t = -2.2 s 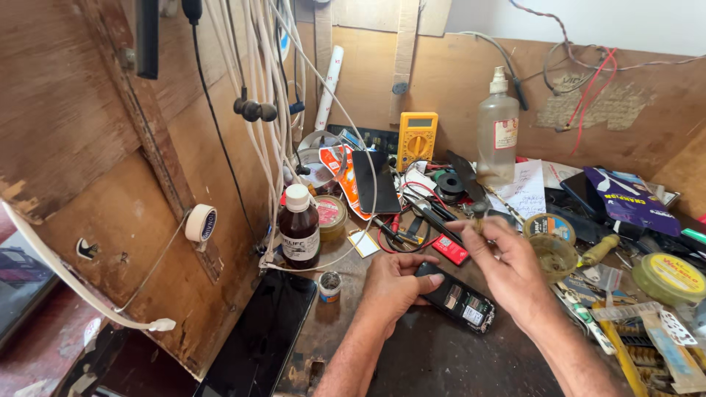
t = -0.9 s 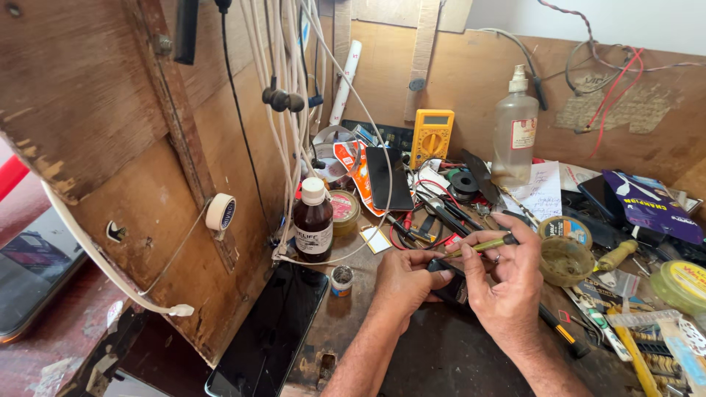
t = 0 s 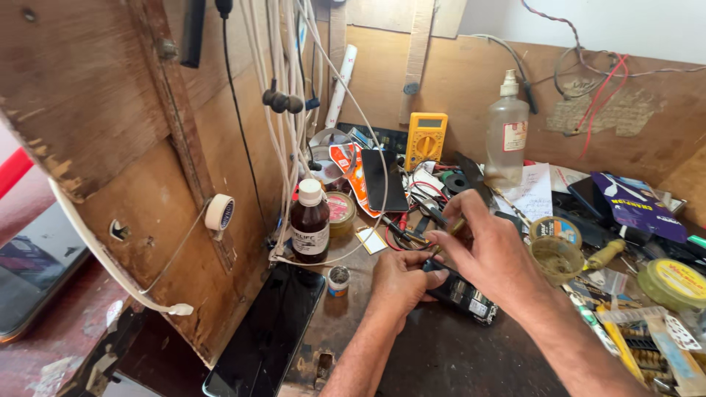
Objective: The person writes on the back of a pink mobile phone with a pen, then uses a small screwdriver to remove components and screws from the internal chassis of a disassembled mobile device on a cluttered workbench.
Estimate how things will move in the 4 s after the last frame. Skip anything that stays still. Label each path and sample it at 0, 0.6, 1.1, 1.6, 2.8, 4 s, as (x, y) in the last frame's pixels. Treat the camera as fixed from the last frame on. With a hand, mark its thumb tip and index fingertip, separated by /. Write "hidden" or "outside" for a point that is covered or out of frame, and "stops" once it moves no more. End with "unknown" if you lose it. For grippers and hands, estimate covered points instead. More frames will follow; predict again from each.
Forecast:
black keypad phone with open back: (461, 293) (460, 293) (459, 294) (453, 290) (455, 293) (458, 264)
small yellow screwdriver with black cap: (451, 232) (449, 234) (450, 230) (455, 236) (451, 232) (518, 265)
left hand: (444, 274)/(442, 260) (443, 275)/(441, 261) (442, 273)/(442, 260) (445, 272)/(445, 258) (444, 272)/(442, 259) (440, 257)/(433, 247)
right hand: (437, 235)/(452, 213) (436, 235)/(447, 213) (441, 238)/(448, 219) (442, 239)/(458, 215) (444, 241)/(452, 222) (498, 263)/(497, 282)

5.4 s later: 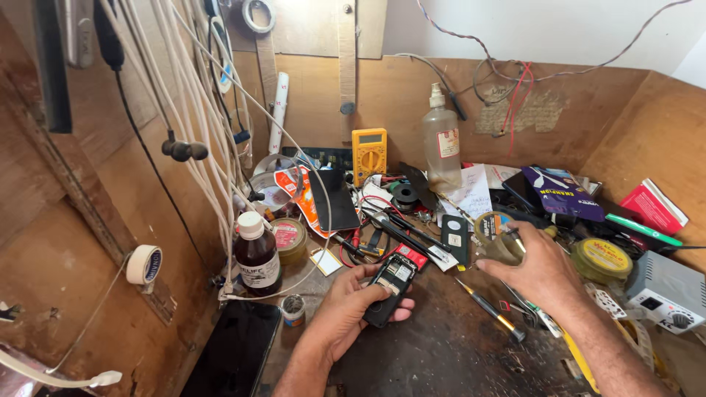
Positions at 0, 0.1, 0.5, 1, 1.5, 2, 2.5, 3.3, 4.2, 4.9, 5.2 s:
black keypad phone with open back: (389, 289) (388, 290) (388, 290) (385, 295) (386, 297) (383, 297) (376, 292) (366, 285) (372, 289) stops
small yellow screwdriver with black cap: (518, 243) (519, 243) (546, 228) (521, 240) (499, 251) (487, 248) (472, 230) (443, 246) (496, 239) (478, 247) (482, 247)
round translucent yellowish container: (505, 249) (505, 250) (520, 227) (501, 219) stops
red phone battery: (410, 256) (410, 256) (410, 256) (410, 256) (410, 256) (410, 256) (410, 256) (414, 258) (424, 281) stops
left hand: (387, 287)/(390, 270) (386, 290)/(388, 270) (386, 290)/(389, 264) (386, 294)/(393, 259) (386, 295)/(392, 257) (386, 295)/(393, 259) (377, 288)/(383, 255) (362, 284)/(367, 254) (371, 287)/(375, 255) stops
right hand: (480, 267)/(509, 228) (482, 264)/(508, 231) (498, 240)/(525, 215) (491, 229)/(516, 198) (479, 264)/(484, 260) (470, 254)/(482, 250) (453, 239)/(465, 238) (416, 261)/(433, 254) (473, 253)/(480, 252) (455, 270)/(466, 268) (456, 266)/(465, 266)

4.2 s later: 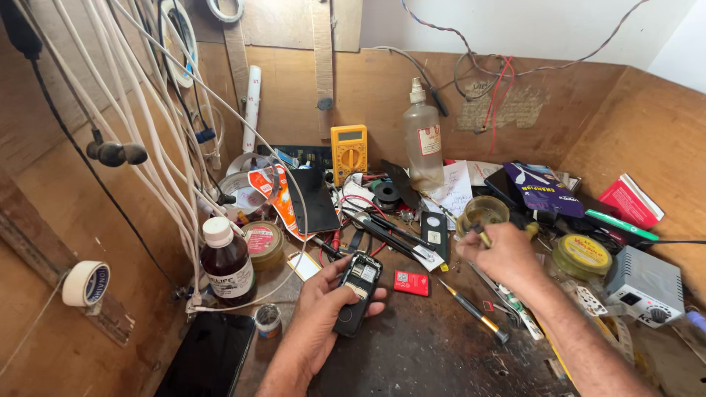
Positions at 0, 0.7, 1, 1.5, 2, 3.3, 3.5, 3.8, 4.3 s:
black keypad phone with open back: (356, 293) (357, 293) (355, 293) (356, 291) (361, 296) (368, 303) (367, 300) stops
small yellow screwdriver with black cap: (483, 237) (465, 246) (469, 246) (428, 237) (409, 237) (411, 250) (414, 247) (418, 227) (407, 241)
left hand: (354, 292)/(359, 257) (356, 291)/(358, 257) (354, 290)/(355, 257) (353, 290)/(356, 255) (363, 271)/(373, 260) (374, 293)/(385, 266) (374, 293)/(384, 264) (371, 289)/(379, 259) (369, 287)/(375, 254)
right hand: (460, 252)/(468, 251) (443, 269)/(453, 267) (443, 266)/(452, 265) (411, 246)/(416, 242) (398, 247)/(404, 239) (380, 261)/(377, 260) (385, 256)/(381, 257) (403, 225)/(395, 232) (405, 240)/(414, 224)

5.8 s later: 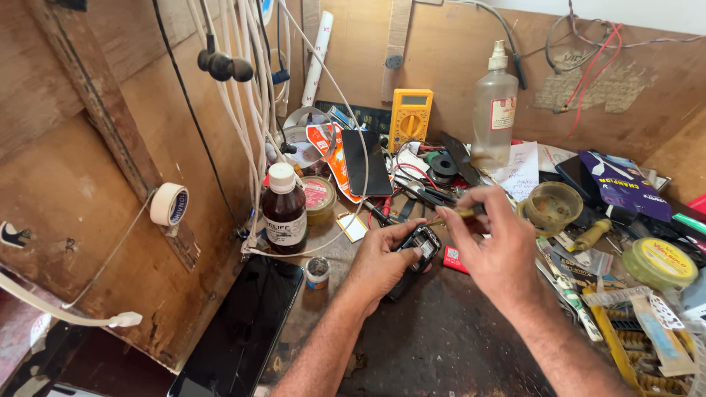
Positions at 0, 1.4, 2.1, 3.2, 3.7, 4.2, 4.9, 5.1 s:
black keypad phone with open back: (411, 261) (413, 263) (417, 265) (414, 266) (412, 268) (414, 266) (427, 249) (428, 253)
small yellow screwdriver with black cap: (455, 216) (459, 205) (463, 208) (462, 206) (460, 207) (500, 208) (499, 226) (479, 223)
left hand: (422, 254)/(430, 223) (421, 256)/(430, 227) (424, 259)/(433, 227) (423, 259)/(431, 230) (421, 259)/(428, 230) (421, 255)/(418, 228) (426, 242)/(412, 207) (422, 237)/(414, 214)
right hand: (447, 211)/(466, 199) (444, 211)/(456, 190) (447, 216)/(460, 192) (447, 214)/(461, 193) (438, 211)/(460, 193) (487, 200)/(518, 174) (484, 222)/(489, 219) (464, 224)/(469, 223)

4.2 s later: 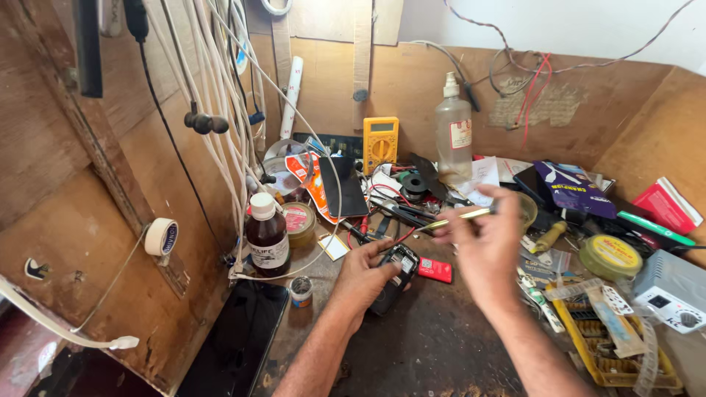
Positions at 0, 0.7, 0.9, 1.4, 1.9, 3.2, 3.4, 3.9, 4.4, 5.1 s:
black keypad phone with open back: (393, 278) (403, 261) (404, 265) (405, 268) (406, 268) (411, 271) (414, 270) (419, 270) (402, 262) (403, 261)
small yellow screwdriver with black cap: (459, 218) (466, 234) (449, 234) (446, 222) (460, 198) (467, 220) (460, 221) (428, 227) (422, 234) (423, 234)
left hand: (398, 267)/(394, 243) (401, 255)/(387, 224) (397, 250)/(389, 230) (393, 249)/(388, 232) (393, 250)/(388, 234) (399, 252)/(394, 236) (400, 253)/(394, 239) (396, 249)/(403, 241) stops
right hand: (447, 212)/(472, 187) (452, 232)/(457, 229) (435, 236)/(441, 234) (427, 228)/(443, 213) (443, 210)/(454, 207) (449, 232)/(456, 226) (446, 229)/(454, 224) (410, 231)/(411, 231) (401, 236)/(407, 235) (399, 239)/(406, 237)

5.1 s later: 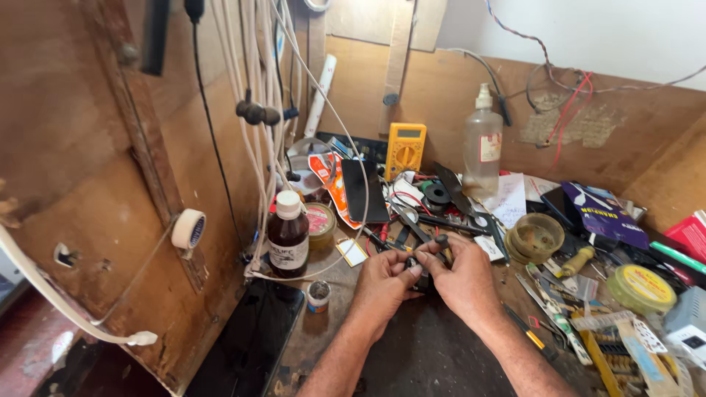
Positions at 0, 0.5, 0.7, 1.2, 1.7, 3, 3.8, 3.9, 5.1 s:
right hand: (421, 255)/(428, 253) (421, 252)/(437, 258) (420, 254)/(426, 253) (418, 252)/(420, 250) (414, 253)/(421, 256) (457, 252)/(480, 232) (451, 252)/(472, 231) stops

